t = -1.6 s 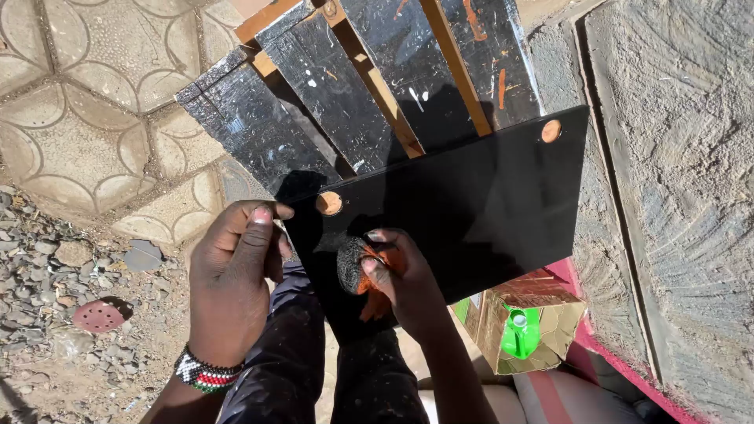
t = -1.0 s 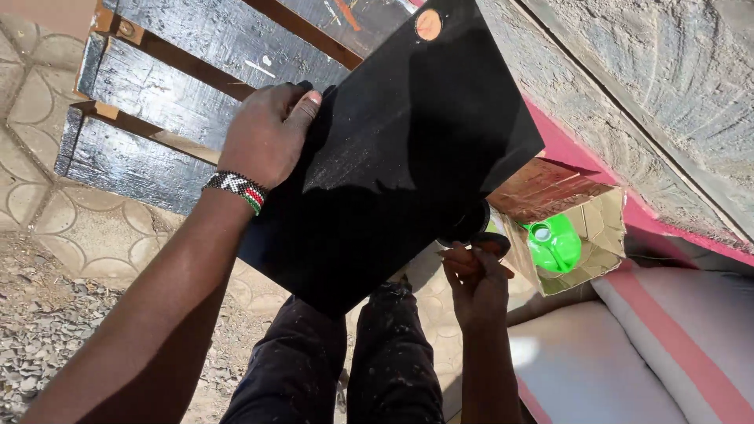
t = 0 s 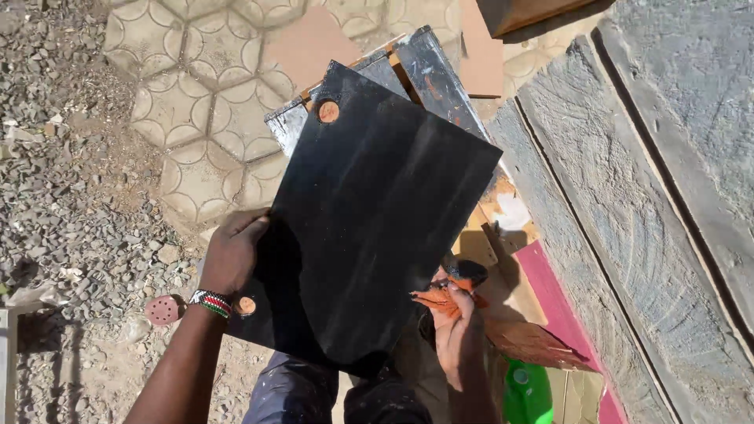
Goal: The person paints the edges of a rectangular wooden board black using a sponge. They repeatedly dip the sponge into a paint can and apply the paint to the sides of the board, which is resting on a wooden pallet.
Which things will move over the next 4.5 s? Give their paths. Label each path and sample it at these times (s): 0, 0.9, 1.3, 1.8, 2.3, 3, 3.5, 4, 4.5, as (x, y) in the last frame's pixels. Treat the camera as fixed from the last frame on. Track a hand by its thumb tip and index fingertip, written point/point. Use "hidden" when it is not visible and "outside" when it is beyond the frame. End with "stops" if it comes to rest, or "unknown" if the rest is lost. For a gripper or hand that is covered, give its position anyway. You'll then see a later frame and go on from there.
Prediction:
black painted wooden board: (359, 218) outside outside outside outside outside outside outside outside
paint sponge with orange cloth: (452, 290) outside outside outside outside outside outside outside outside
left hand: (263, 220)/(273, 211) outside outside outside outside outside outside outside outside
right hand: (452, 289)/(442, 274) outside outside outside outside outside outside outside outside

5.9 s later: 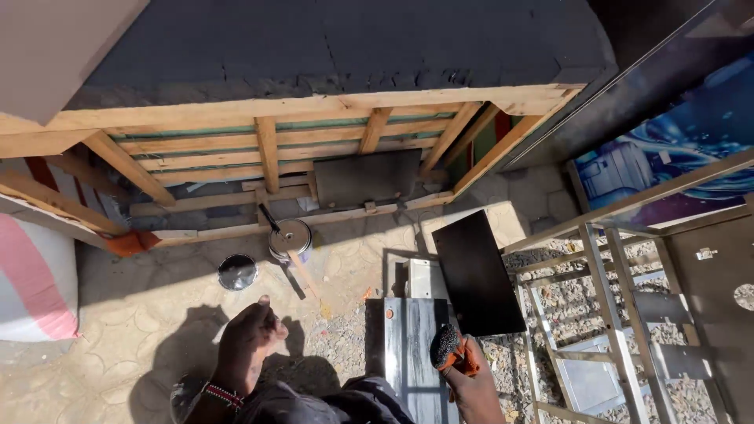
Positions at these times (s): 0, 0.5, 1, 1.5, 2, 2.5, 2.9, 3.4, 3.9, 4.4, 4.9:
paint sponge with orange cloth: (451, 351) (190, 265) (220, 214) (257, 116) (194, 119) (190, 168) (19, 322) outside outside outside outside
tan wooden board: (49, 47) (49, 47) (49, 47) (44, 32) (96, 103) (63, 192) outside outside outside outside outside
left hand: (265, 301)/(276, 318) (96, 220)/(113, 220) (68, 141)/(61, 158) (58, 89)/(80, 99) (115, 178)/(120, 170) outside outside outside outside outside outside
right hand: (436, 360)/(450, 336) (162, 285)/(183, 266) (198, 221)/(215, 202) (238, 127)/(239, 129) (167, 140)/(170, 113) (181, 198)/(172, 186) (52, 353)/(37, 347) outside outside outside outside

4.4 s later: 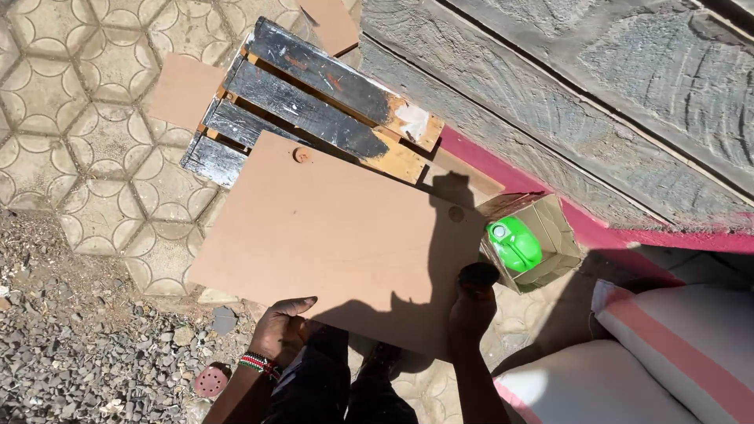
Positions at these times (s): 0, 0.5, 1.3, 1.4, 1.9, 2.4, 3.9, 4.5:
paint sponge with orange cloth: (477, 278) (439, 214) (455, 181) (450, 201) (451, 239) (445, 238) (434, 240) (436, 234)
tan wooden board: (342, 245) (336, 149) (334, 135) (333, 140) (414, 174) stops
left hand: (313, 303)/(310, 302) (289, 185)/(284, 177) (370, 154)/(360, 122) (393, 201)/(400, 175) (402, 295)/(402, 294) (442, 213)/(448, 214) (430, 260)/(425, 257) (429, 259)/(427, 261)
right hand: (458, 283)/(465, 281) (421, 212)/(425, 221) (437, 179)/(441, 184) (432, 198)/(440, 197) (461, 239)/(460, 239) (446, 239)/(445, 241) (438, 235)/(432, 241) (437, 230)/(435, 241)

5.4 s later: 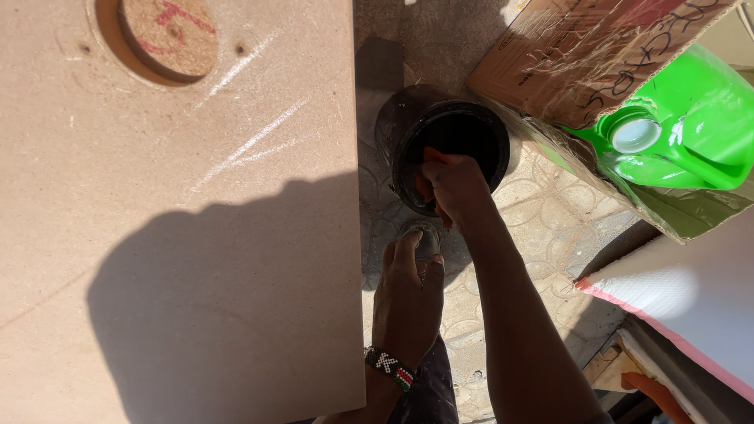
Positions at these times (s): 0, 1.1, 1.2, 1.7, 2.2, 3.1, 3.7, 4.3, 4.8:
paint sponge with orange cloth: (429, 174) (482, 254) (465, 288) (376, 303) (384, 387) outside (368, 58) (374, 131) outside
left hand: (436, 258)/(421, 231) (502, 372)/(491, 383) (480, 391)/(473, 386) (261, 193)/(99, 48) (252, 175)/(72, 51) (256, 178)/(70, 46) (250, 162)/(66, 31) (245, 165)/(71, 39) (217, 203)/(86, 41)
right hand: (425, 169)/(426, 187) (500, 255)/(485, 218) (483, 294)/(468, 252) (378, 307)/(381, 285) (386, 396)/(386, 383) (379, 22)/(386, 22) (377, 84)/(392, 66) (379, 142)/(387, 125) outside

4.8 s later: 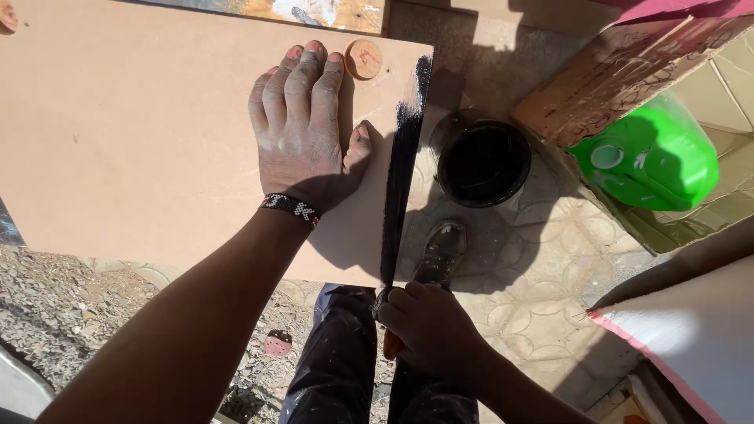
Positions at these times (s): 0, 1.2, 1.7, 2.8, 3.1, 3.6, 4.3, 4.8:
paint sponge with orange cloth: (389, 318) (456, 12) (384, 291) (414, 51) (386, 313) (416, 206) (426, 125) (403, 261)
right hand: (394, 331)/(395, 313) (458, 9)/(469, 15) (383, 309)/(373, 288) (404, 95)/(405, 71) (392, 322)/(390, 301) (414, 209)/(426, 208) (419, 108)/(417, 115) (403, 245)/(402, 255)

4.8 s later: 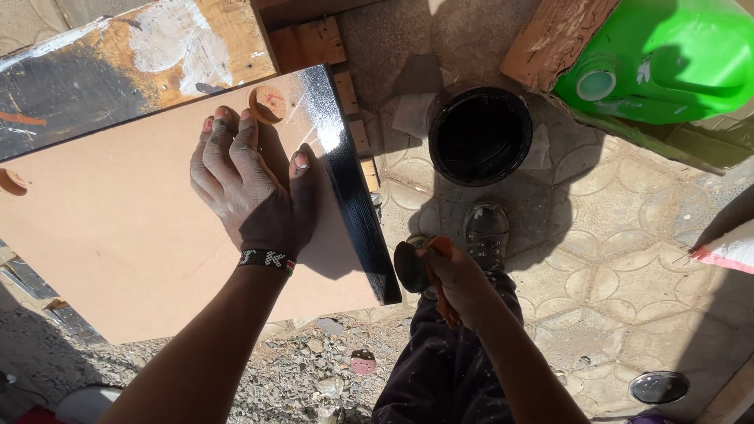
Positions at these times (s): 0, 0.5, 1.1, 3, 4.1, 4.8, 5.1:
paint sponge with orange cloth: (419, 269) (402, 250) (360, 83) (373, 83) (348, 35) (423, 290) (393, 77)
right hand: (414, 252)/(417, 262) (397, 235)/(408, 244) (366, 71)/(365, 82) (387, 122)/(433, 91) (357, 25)/(375, 46) (418, 279)/(420, 276) (400, 88)/(403, 95)

